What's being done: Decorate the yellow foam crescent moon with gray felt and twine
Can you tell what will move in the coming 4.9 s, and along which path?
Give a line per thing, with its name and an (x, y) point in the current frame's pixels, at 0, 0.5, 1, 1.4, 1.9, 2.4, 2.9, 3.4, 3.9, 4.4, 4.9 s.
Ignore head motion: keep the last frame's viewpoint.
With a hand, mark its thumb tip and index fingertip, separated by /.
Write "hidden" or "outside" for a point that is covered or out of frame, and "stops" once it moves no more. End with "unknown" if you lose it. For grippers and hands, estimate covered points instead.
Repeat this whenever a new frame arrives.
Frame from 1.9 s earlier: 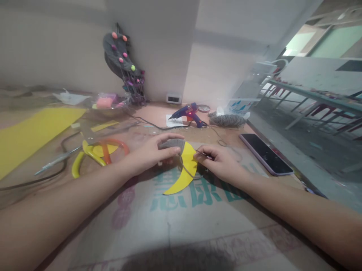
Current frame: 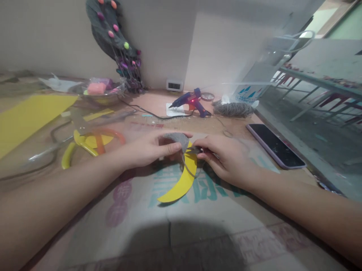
yellow crescent moon wrapped with gray twine: (190, 165) (189, 166) (189, 167) (188, 168) (197, 168) (193, 168) (192, 172) (193, 177) (193, 171) stops
small black thread snips: (196, 150) (196, 152) (195, 154) (195, 154) (200, 144) (203, 141) (214, 154) (212, 157) (207, 146) (199, 153) (198, 153)
left hand: (187, 146)/(191, 137) (187, 147)/(193, 140) (187, 150)/(193, 142) (188, 150)/(193, 145) (187, 146)/(178, 153) (185, 144)/(178, 152) (187, 146)/(181, 151) (189, 155)/(184, 157) (186, 148)/(184, 151) (187, 147)/(181, 150) (186, 147)/(177, 151)
right hand: (199, 154)/(193, 148) (198, 155)/(193, 151) (197, 156)/(192, 152) (197, 156)/(191, 152) (200, 149)/(196, 141) (201, 148)/(197, 139) (195, 161)/(195, 155) (198, 162)/(197, 165) (202, 153)/(196, 145) (199, 155)/(195, 150) (199, 154)/(196, 151)

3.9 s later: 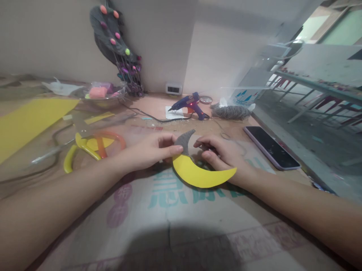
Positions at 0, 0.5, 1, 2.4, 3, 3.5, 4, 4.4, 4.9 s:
small black thread snips: (205, 148) (198, 155) (197, 154) (196, 153) (195, 154) (194, 155) (196, 151) (195, 152) (195, 154)

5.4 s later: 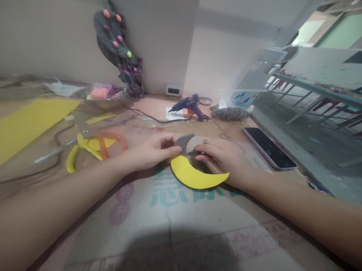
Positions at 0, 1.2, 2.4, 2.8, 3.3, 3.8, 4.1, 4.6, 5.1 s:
yellow crescent moon wrapped with gray twine: (187, 173) (188, 174) (186, 174) (186, 175) (189, 171) (192, 179) (194, 177) (194, 176) (190, 174)
small black thread snips: (195, 154) (195, 153) (193, 154) (193, 154) (200, 151) (206, 157) stops
left hand: (185, 150)/(180, 154) (185, 149)/(179, 153) (186, 149)/(177, 154) (186, 149)/(178, 154) (185, 148)/(180, 152) (188, 157)/(178, 159) (189, 156)/(176, 162) (188, 157)/(176, 163) (187, 156)/(182, 160)
right hand: (198, 156)/(195, 153) (198, 157)/(195, 152) (197, 157)/(194, 154) (197, 156)/(195, 155) (197, 158)/(198, 154) (189, 162)/(191, 164) (191, 161)/(193, 164) stops

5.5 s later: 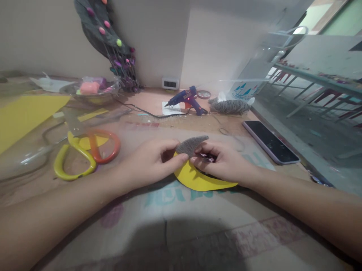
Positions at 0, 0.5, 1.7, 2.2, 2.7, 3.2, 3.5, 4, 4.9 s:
yellow crescent moon wrapped with gray twine: (189, 176) (186, 170) (187, 167) (188, 167) stops
small black thread snips: (207, 157) (218, 126) (198, 151) stops
left hand: (186, 157)/(181, 163) (185, 151)/(189, 154) (185, 150)/(183, 158) (187, 149)/(184, 157) (187, 150)/(186, 158) (187, 150)/(185, 158) (187, 150)/(185, 158) stops
right hand: (191, 162)/(193, 164) (216, 135)/(203, 132) (202, 152)/(196, 149) (201, 153)/(196, 149) (202, 153)/(198, 150) stops

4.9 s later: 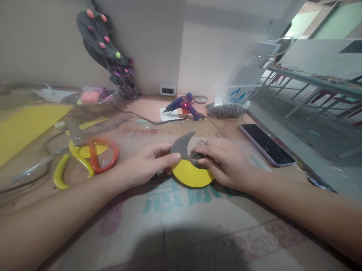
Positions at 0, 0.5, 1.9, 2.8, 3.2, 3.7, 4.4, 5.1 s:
yellow crescent moon wrapped with gray twine: (187, 174) (187, 173) (191, 169) (188, 164) (188, 169) (188, 165) (189, 176) (186, 182)
small black thread snips: (196, 157) (195, 158) (215, 134) (205, 191) (205, 189) (202, 192) (197, 162) (191, 166)
left hand: (184, 157)/(185, 162) (185, 158)/(187, 161) (180, 149)/(180, 156) (184, 153)/(180, 149) (180, 153)/(179, 145) (180, 149)/(183, 139) (184, 155)/(176, 166) (184, 159)/(174, 169)
right hand: (199, 161)/(193, 154) (199, 160)/(192, 155) (208, 135)/(209, 143) (198, 173)/(197, 174) (200, 173)/(194, 175) (201, 175)/(194, 180) (197, 171)/(192, 159) (192, 169)/(191, 162)

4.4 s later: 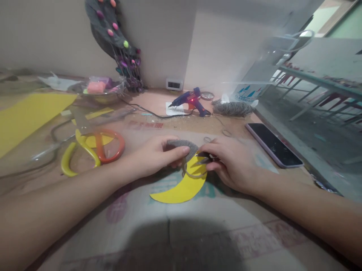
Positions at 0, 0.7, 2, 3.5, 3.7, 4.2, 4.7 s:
yellow crescent moon wrapped with gray twine: (196, 172) (192, 177) stops
small black thread snips: (204, 157) (197, 162) stops
right hand: (204, 167)/(198, 155) (198, 164)/(197, 158) (197, 164)/(197, 160) (198, 163)/(198, 161) (197, 165)/(198, 163) (200, 165)/(198, 163) (200, 163)/(199, 158)

